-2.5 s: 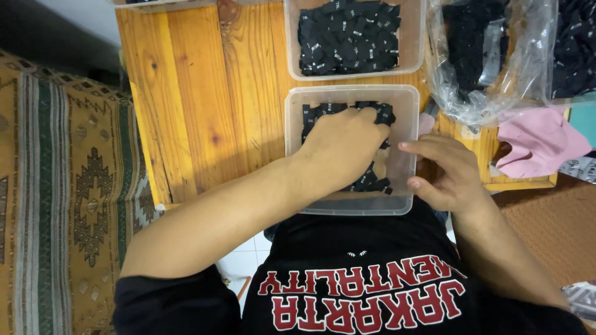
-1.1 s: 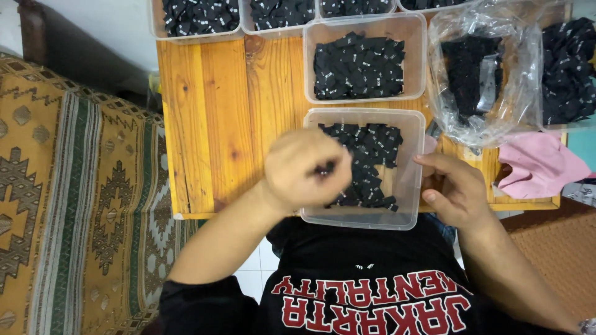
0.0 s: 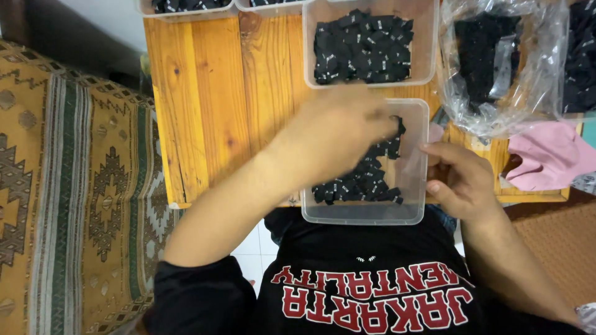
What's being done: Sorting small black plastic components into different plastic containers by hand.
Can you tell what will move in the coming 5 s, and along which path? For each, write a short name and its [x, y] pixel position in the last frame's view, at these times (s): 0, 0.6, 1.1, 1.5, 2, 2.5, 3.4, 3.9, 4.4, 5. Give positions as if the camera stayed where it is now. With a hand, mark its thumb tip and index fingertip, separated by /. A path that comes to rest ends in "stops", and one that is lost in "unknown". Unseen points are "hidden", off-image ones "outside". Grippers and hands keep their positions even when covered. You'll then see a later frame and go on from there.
left hand: [369, 131]/[384, 128] [335, 144]/[343, 154] [347, 157]/[348, 164] [355, 166]/[358, 171] [349, 152]/[359, 154] [356, 145]/[361, 154] [373, 162]/[364, 159] [378, 165]/[373, 161] [373, 138]/[370, 141] [368, 160]/[383, 154]

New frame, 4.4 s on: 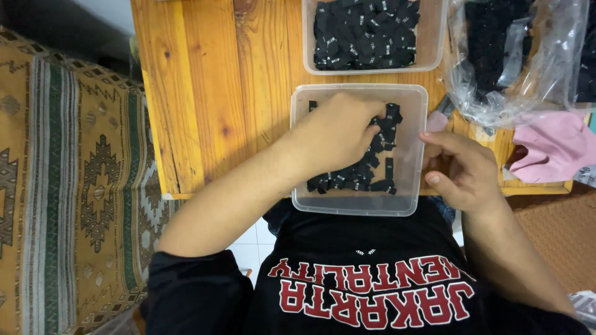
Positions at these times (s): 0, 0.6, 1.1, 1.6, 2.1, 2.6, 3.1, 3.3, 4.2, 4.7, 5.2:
small black printed label: [389, 168] [389, 168] [396, 137] [408, 81] hidden hidden hidden hidden hidden hidden hidden
left hand: [376, 126]/[372, 130] [370, 150]/[386, 143] [381, 160]/[377, 169] [396, 82]/[395, 86] [380, 97]/[386, 99] [373, 155]/[365, 166] [376, 154]/[374, 163] [396, 125]/[393, 127] [385, 155]/[376, 159] [389, 166]/[389, 165] [393, 146]/[404, 151]
right hand: [428, 175]/[426, 135] [427, 175]/[425, 136] [425, 174]/[425, 135] [427, 176]/[425, 138] [428, 176]/[425, 140] [427, 175]/[423, 138] [427, 173]/[423, 139] [428, 174]/[424, 139] [427, 173]/[423, 137] [421, 174]/[421, 133] [436, 165]/[437, 134]

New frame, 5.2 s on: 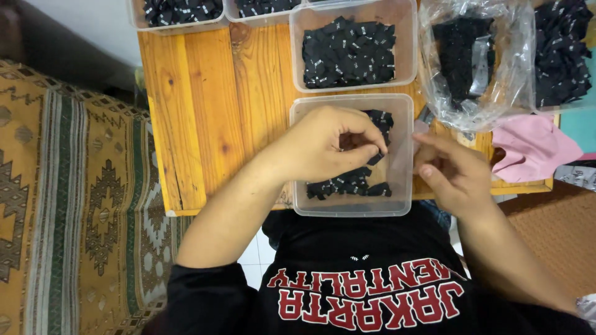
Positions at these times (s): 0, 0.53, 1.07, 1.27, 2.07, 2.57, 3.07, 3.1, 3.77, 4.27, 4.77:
clear plastic container of black labels: [352, 155] [352, 155] [352, 155] [352, 155] [357, 143] [353, 147] [350, 148] [350, 148] [351, 147] stops
small black printed label: [376, 158] [394, 149] hidden hidden hidden hidden hidden hidden hidden hidden hidden
left hand: [376, 150]/[386, 153] [389, 147]/[404, 112] [299, 88]/[307, 84] [282, 81]/[293, 70] [355, 164]/[363, 169] [356, 162]/[362, 166] [356, 163]/[362, 165] [359, 163]/[362, 165] [375, 154]/[368, 161] [373, 131]/[372, 133] [339, 37]/[335, 52]
right hand: [420, 168]/[418, 139] [394, 152]/[400, 154] outside unknown

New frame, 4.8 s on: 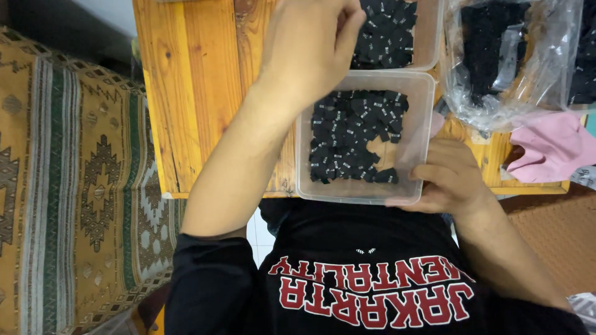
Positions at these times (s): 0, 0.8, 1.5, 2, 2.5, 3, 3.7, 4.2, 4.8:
small black printed label: hidden hidden hidden hidden [386, 148] [391, 144] [403, 129] hidden hidden
left hand: [355, 15]/[349, 33] [367, 164]/[370, 159] [361, 164]/[372, 157] [371, 167]/[374, 167] [381, 154]/[390, 144] [392, 157]/[392, 141] [400, 130]/[401, 134] [387, 24]/[382, 3] [370, 161]/[378, 156]
right hand: [388, 205]/[415, 177] [381, 201]/[409, 173] [381, 195]/[409, 171] [387, 200]/[410, 172] [393, 213]/[412, 173] [390, 211]/[411, 172] [398, 214]/[412, 174] [398, 211]/[412, 175] [388, 209]/[407, 170]

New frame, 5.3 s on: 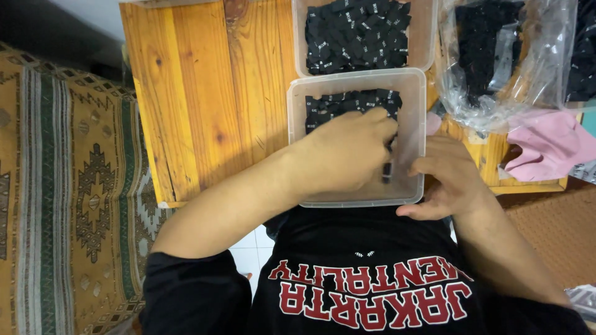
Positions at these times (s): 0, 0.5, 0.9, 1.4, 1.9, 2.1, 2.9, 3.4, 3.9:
left hand: [372, 162]/[377, 163] [359, 144]/[366, 148] [345, 140]/[348, 151] [360, 149]/[363, 155] [365, 150]/[362, 159] [385, 156]/[384, 154] [360, 86]/[368, 81] [351, 135]/[357, 143] [344, 134]/[343, 147]

